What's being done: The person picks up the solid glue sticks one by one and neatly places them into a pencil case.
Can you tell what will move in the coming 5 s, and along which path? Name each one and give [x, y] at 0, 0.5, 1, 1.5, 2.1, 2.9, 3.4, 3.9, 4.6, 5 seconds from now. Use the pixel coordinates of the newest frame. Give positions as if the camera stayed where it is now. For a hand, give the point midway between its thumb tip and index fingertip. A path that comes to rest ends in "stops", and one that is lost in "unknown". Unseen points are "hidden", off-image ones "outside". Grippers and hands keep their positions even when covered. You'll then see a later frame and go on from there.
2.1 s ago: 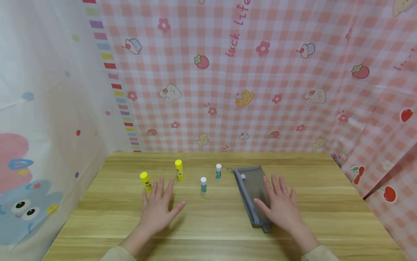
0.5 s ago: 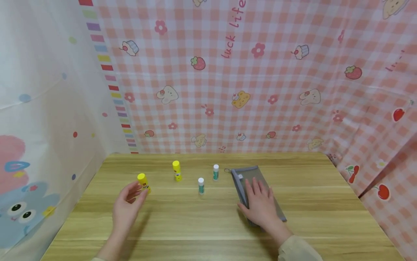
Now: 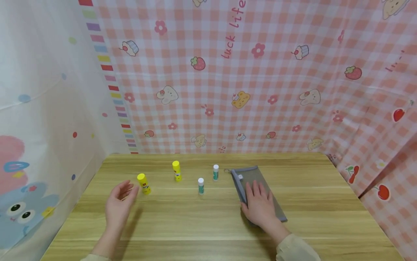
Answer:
yellow glue stick: [144, 184] [144, 184] [144, 184] [144, 184] [144, 184] [144, 184] [145, 186] [149, 187] [158, 186] [165, 187]
left hand: [136, 181] [134, 180] [135, 179] [137, 179] [144, 177] [146, 180] [147, 180] [149, 180] [158, 179] [164, 179]

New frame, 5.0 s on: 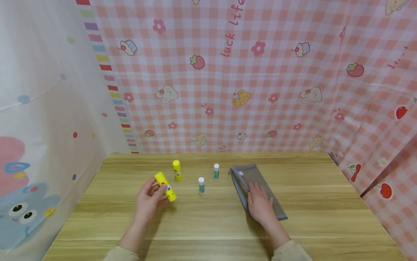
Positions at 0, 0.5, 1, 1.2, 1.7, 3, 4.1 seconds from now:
yellow glue stick: [166, 187] [179, 189] [193, 188] [199, 189] [214, 190] [234, 195] [238, 192]
left hand: [165, 179] [177, 180] [192, 180] [197, 181] [211, 180] [230, 185] [235, 183]

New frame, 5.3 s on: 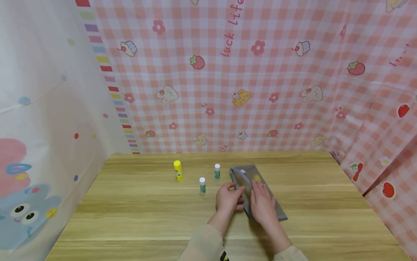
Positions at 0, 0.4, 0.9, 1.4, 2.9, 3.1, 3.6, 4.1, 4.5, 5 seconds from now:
left hand: [238, 183] [238, 183] [237, 180] [236, 173] [219, 170] [213, 169] [198, 168] [187, 168] [180, 168] [175, 167]

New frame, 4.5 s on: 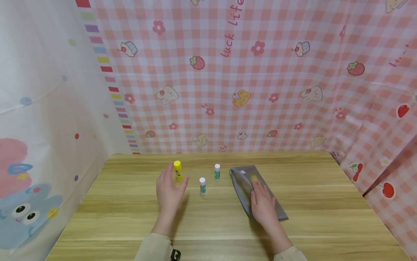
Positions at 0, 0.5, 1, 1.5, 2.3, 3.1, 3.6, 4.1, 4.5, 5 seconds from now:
yellow glue stick: [179, 171] [179, 171] [179, 171] [179, 171] [178, 170] [179, 171] [181, 168] [183, 165] [185, 163] [188, 160]
left hand: [181, 168] [176, 168] [175, 167] [178, 165] [179, 165] [179, 167] [181, 164] [183, 161] [184, 158] [187, 155]

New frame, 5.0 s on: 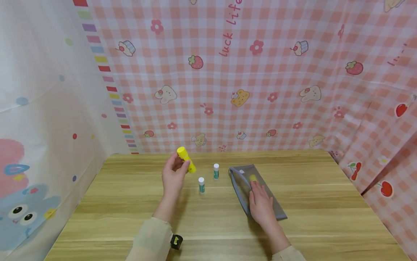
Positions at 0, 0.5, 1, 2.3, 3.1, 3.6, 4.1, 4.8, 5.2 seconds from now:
yellow glue stick: [186, 160] [194, 161] [207, 166] [232, 191] [238, 190] [238, 191] [238, 191] [250, 186] [250, 186]
left hand: [186, 155] [193, 156] [205, 160] [231, 183] [235, 182] stops

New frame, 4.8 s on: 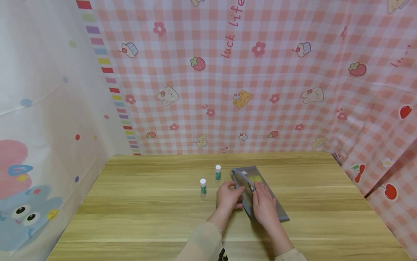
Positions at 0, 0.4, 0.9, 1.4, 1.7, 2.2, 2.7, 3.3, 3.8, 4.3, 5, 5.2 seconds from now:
left hand: [238, 183] [239, 182] [236, 182] [234, 180] [232, 177] [224, 174] [210, 174] [197, 175] [198, 176] [200, 177] [203, 179] [204, 180]

